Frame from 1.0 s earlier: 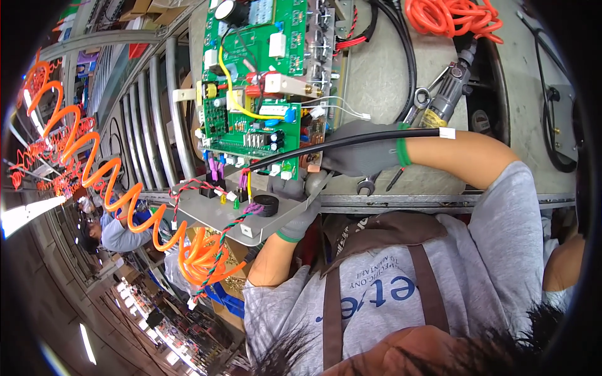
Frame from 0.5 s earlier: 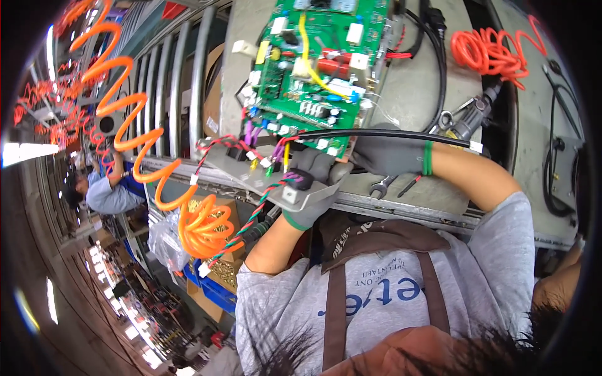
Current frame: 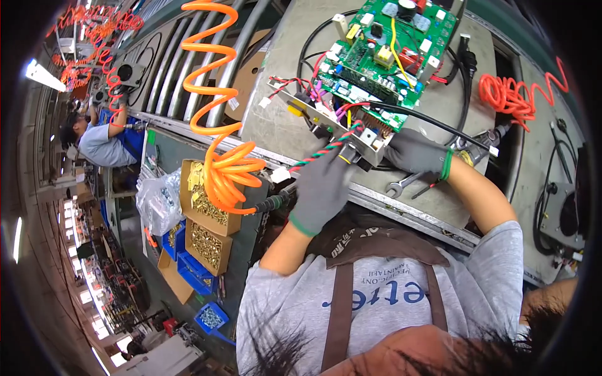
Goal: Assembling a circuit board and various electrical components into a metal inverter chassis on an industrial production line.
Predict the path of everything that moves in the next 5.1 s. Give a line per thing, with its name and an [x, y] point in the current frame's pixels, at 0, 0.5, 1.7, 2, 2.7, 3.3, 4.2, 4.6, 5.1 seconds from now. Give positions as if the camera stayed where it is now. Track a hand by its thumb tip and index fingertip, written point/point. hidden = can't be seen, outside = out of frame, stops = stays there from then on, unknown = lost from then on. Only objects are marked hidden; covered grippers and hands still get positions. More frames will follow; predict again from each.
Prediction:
inverter chassis with green circuit board: [378, 70] [381, 61] [381, 61] [374, 61] [366, 65] [369, 65] [369, 66] [373, 65] [376, 65]
black pneumatic angle wrench with orange coiled hose: [287, 196] [298, 189] [455, 217] [450, 174] [424, 173] [421, 173] [418, 173] [416, 175] [414, 175]
left hand: [348, 170]/[350, 158] [328, 182]/[315, 172] [356, 187]/[346, 160] [370, 169]/[357, 139] [366, 163]/[360, 144] [369, 161]/[363, 144] [373, 164]/[366, 146] [375, 163]/[363, 139] [377, 162]/[365, 146]
right hand: [380, 144]/[375, 137] [395, 162]/[393, 150] [460, 245]/[466, 222] [442, 205]/[451, 192] [425, 216]/[433, 184] [417, 215]/[429, 188] [418, 212]/[429, 186] [414, 212]/[426, 184] [407, 215]/[425, 182]

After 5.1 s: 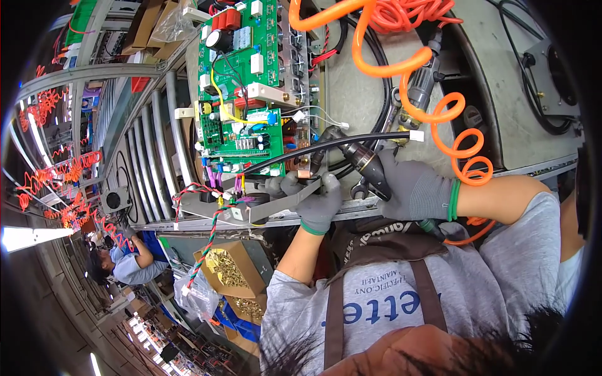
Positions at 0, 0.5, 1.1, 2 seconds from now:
inverter chassis with green circuit board: [248, 109] [246, 112] [249, 106] [201, 236]
black pneumatic angle wrench with orange coiled hose: [368, 165] [365, 165] [384, 168] [323, 272]
left hand: [329, 174]/[306, 172] [325, 175]/[298, 170] [327, 194]/[292, 184] [360, 271]/[333, 238]
right hand: [388, 203]/[388, 158] [392, 197]/[390, 166] [391, 200]/[395, 157] [348, 320]/[327, 325]

